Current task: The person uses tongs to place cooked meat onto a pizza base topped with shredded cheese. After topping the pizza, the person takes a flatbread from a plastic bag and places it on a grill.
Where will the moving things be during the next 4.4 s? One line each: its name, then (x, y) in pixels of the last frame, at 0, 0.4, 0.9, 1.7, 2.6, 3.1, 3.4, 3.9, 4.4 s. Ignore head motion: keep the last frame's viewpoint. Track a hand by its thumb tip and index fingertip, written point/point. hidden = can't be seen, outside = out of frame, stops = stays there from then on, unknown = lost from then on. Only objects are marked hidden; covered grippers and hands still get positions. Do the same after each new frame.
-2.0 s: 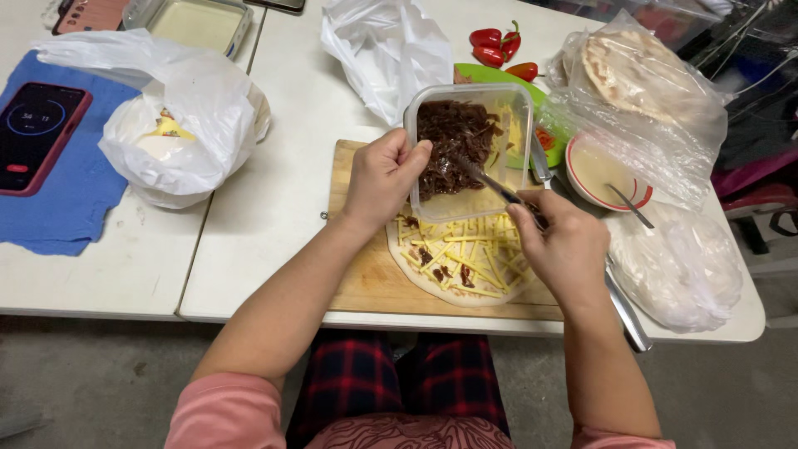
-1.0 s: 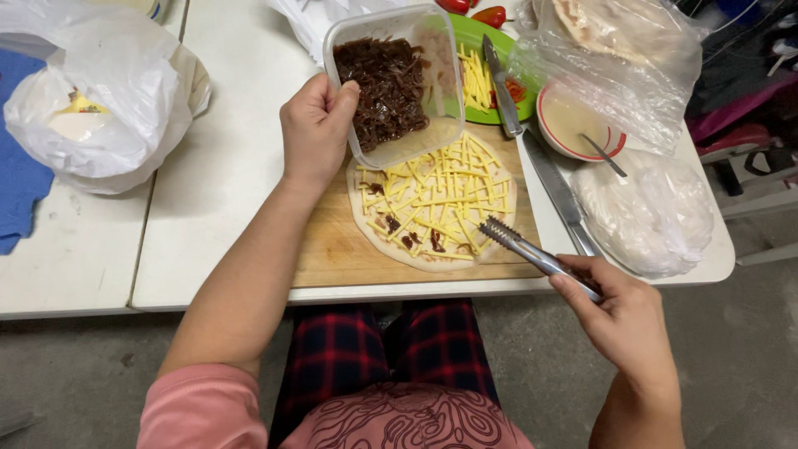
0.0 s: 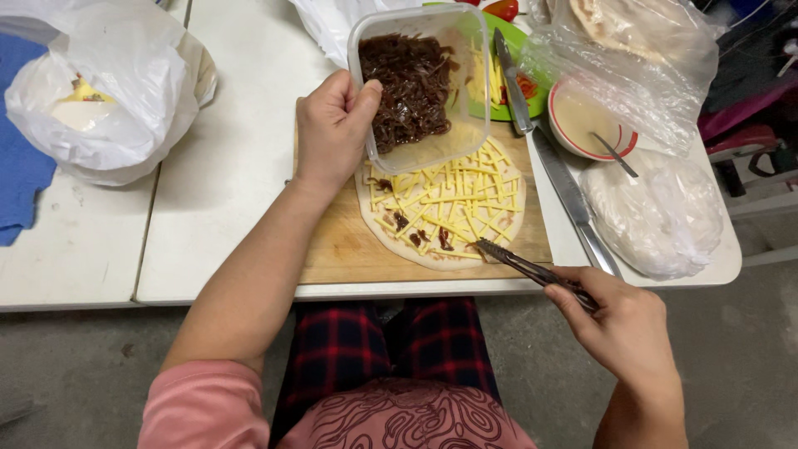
clear plastic container of dark cooked meat: (419, 86) (420, 84) (427, 90) (452, 107) (412, 83) (435, 96) (449, 104) (430, 98) (412, 89)
metal tongs: (537, 273) (541, 268) (566, 242) (499, 158) (569, 249) (535, 206) (490, 159) (561, 189) (571, 227)
left hand: (375, 85)/(347, 117) (377, 83)/(351, 117) (380, 88)/(351, 119) (408, 101)/(377, 128) (370, 78)/(343, 110) (390, 88)/(360, 115) (406, 97)/(373, 123) (391, 90)/(360, 116) (371, 80)/(344, 113)
right hand: (548, 288)/(561, 272) (554, 284)/(564, 269) (581, 261)/(596, 241) (510, 174)/(523, 164) (580, 267)/(598, 250) (549, 224)/(563, 205) (498, 178)/(517, 166) (581, 212)/(596, 197) (581, 244)/(596, 232)

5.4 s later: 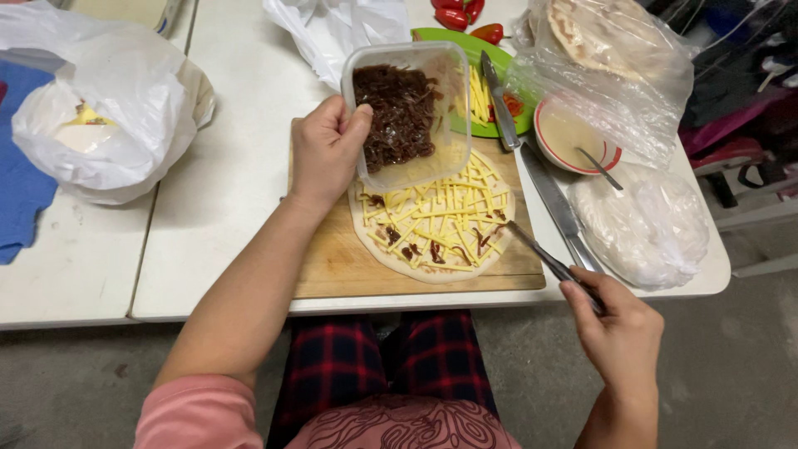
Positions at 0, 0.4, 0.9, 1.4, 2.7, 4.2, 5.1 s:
clear plastic container of dark cooked meat: (407, 114) (426, 130) (432, 127) (418, 124) (439, 130) (410, 118) (411, 115)
metal tongs: (554, 266) (501, 200) (505, 181) (555, 258) (488, 164) (554, 217) (539, 201)
left hand: (366, 109)/(341, 141) (386, 123)/(357, 147) (395, 122)/(369, 149) (381, 118)/(351, 143) (401, 123)/(373, 149) (374, 112)/(345, 142) (376, 108)/(348, 139)
right hand: (567, 284)/(581, 267) (514, 218)/(527, 207) (515, 197)/(529, 185) (567, 275)/(581, 263) (493, 182)/(508, 170) (561, 231)/(575, 221) (545, 214)/(559, 207)

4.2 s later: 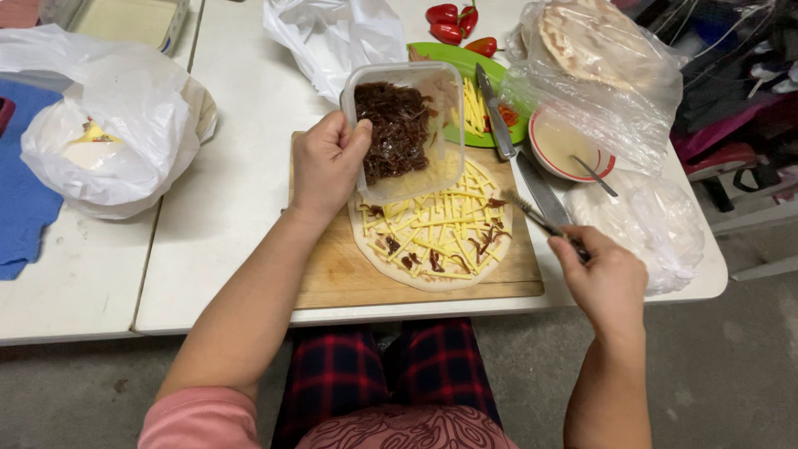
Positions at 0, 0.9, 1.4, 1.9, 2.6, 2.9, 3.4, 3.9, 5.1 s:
clear plastic container of dark cooked meat: (403, 130) (404, 127) (411, 130) (423, 137) (395, 119) (395, 122) (373, 133) (366, 125) (383, 143)
metal tongs: (546, 226) (531, 210) (525, 200) (476, 167) (520, 194) (521, 193) (515, 187) (485, 219) (444, 184)
left hand: (367, 124)/(339, 154) (369, 120)/(342, 151) (373, 122)/(344, 151) (387, 129)/(358, 156) (362, 114)/(338, 141) (361, 116)/(337, 143) (338, 130)/(317, 155) (328, 124)/(311, 156) (343, 138)/(321, 167)
right hand: (553, 240)/(566, 230) (537, 223)/(551, 216) (541, 218)/(552, 202) (479, 180)/(493, 171) (530, 205)/(539, 196) (528, 206)/(541, 199) (522, 210)/(533, 199) (490, 238)/(502, 225) (451, 205)/(463, 195)

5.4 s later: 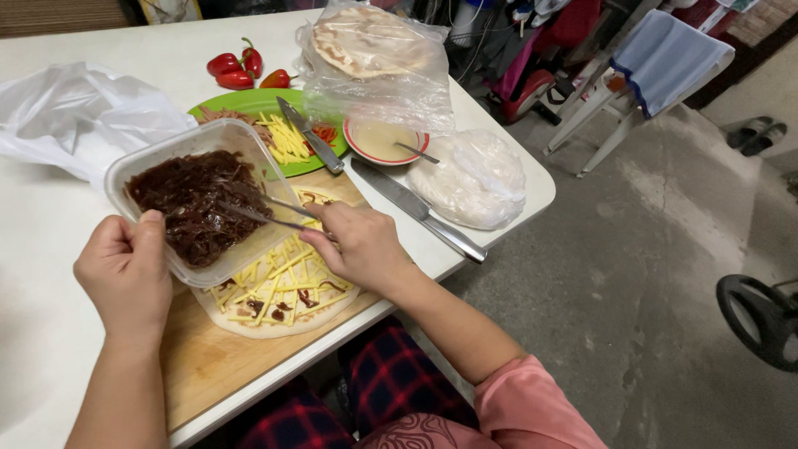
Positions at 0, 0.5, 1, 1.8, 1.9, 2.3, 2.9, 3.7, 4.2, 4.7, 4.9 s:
clear plastic container of dark cooked meat: (203, 200) (208, 201) (207, 203) (216, 191) (206, 189) (180, 182) (187, 181) stops
metal tongs: (282, 215) (278, 207) (279, 205) (335, 183) (348, 176) (342, 199) (347, 186) (348, 192) (343, 194) (326, 191) (329, 188)
left hand: (155, 216)/(148, 259) (159, 218)/(153, 261) (160, 219)/(154, 263) (166, 206)/(151, 245) (158, 201)/(145, 244) (130, 199)/(122, 243) (140, 198)/(131, 242) stops
right hand: (301, 236)/(307, 212) (295, 229)/(307, 212) (295, 226)/(311, 212) (357, 194)/(360, 184) (370, 189)/(373, 180) (356, 205)/(366, 195) (360, 195)/(367, 186) (359, 197)/(368, 188) (354, 201)/(363, 192) (336, 199)/(347, 188) (338, 196)/(351, 184)

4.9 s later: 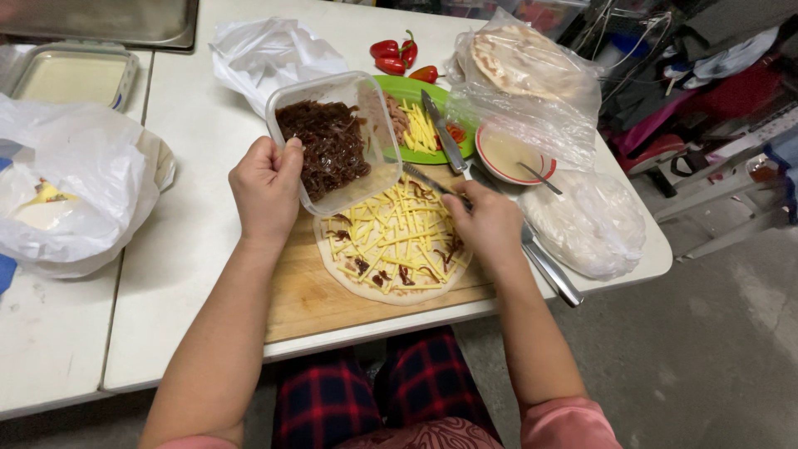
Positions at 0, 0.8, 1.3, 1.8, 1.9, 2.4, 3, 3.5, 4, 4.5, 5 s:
clear plastic container of dark cooked meat: (334, 142) (353, 150) (340, 140) (322, 131) (321, 132) (345, 143) (352, 145) (315, 126) (316, 128) (333, 136) (345, 141)
metal tongs: (438, 188) (406, 167) (440, 180) (427, 196) (434, 192) (418, 176) (421, 169) (433, 195) (433, 199) (415, 172) (404, 164)
left hand: (295, 143)/(277, 177) (319, 150)/(298, 178) (308, 140)/(289, 171) (291, 134)/(272, 165) (291, 134)/(272, 166) (312, 142)/(295, 173) (320, 142)/(299, 173) (284, 130)/(267, 163) (286, 129)/(270, 163) (304, 136)/(285, 168) (317, 139)/(296, 170)
right hand: (444, 198)/(458, 191) (415, 184)/(427, 178) (450, 194)/(461, 184) (439, 207)/(451, 200) (445, 203)/(456, 195) (430, 189)/(442, 179) (434, 183)/(446, 172) (446, 207)/(455, 198) (446, 214)/(459, 204) (428, 189)/(441, 179) (416, 176)/(429, 167)

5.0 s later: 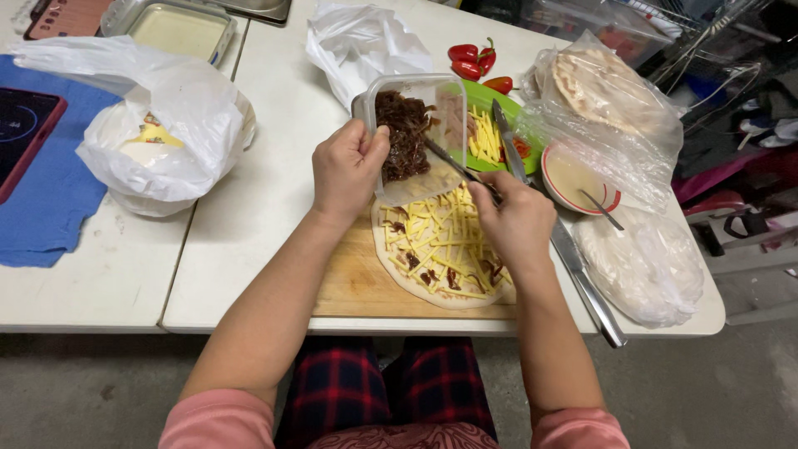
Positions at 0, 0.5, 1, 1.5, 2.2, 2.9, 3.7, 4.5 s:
clear plastic container of dark cooked meat: (411, 137) (381, 117) (382, 118) (378, 113) (410, 139) (403, 134) (382, 119) (410, 139)
metal tongs: (461, 171) (469, 198) (470, 199) (479, 201) (452, 174) (471, 176) (468, 223) (453, 178)
left hand: (385, 131)/(358, 157) (355, 114)/(333, 142) (355, 112)/(333, 140) (352, 109)/(331, 139) (386, 131)/(360, 158) (379, 126)/(354, 152) (356, 115)/(334, 143) (384, 131)/(361, 158)
right hand: (472, 184)/(485, 178) (479, 211)/(490, 205) (481, 216)/(494, 209) (495, 218)/(505, 208) (459, 184)/(471, 179) (482, 191)/(494, 183) (482, 237)/(493, 231) (465, 191)/(477, 185)

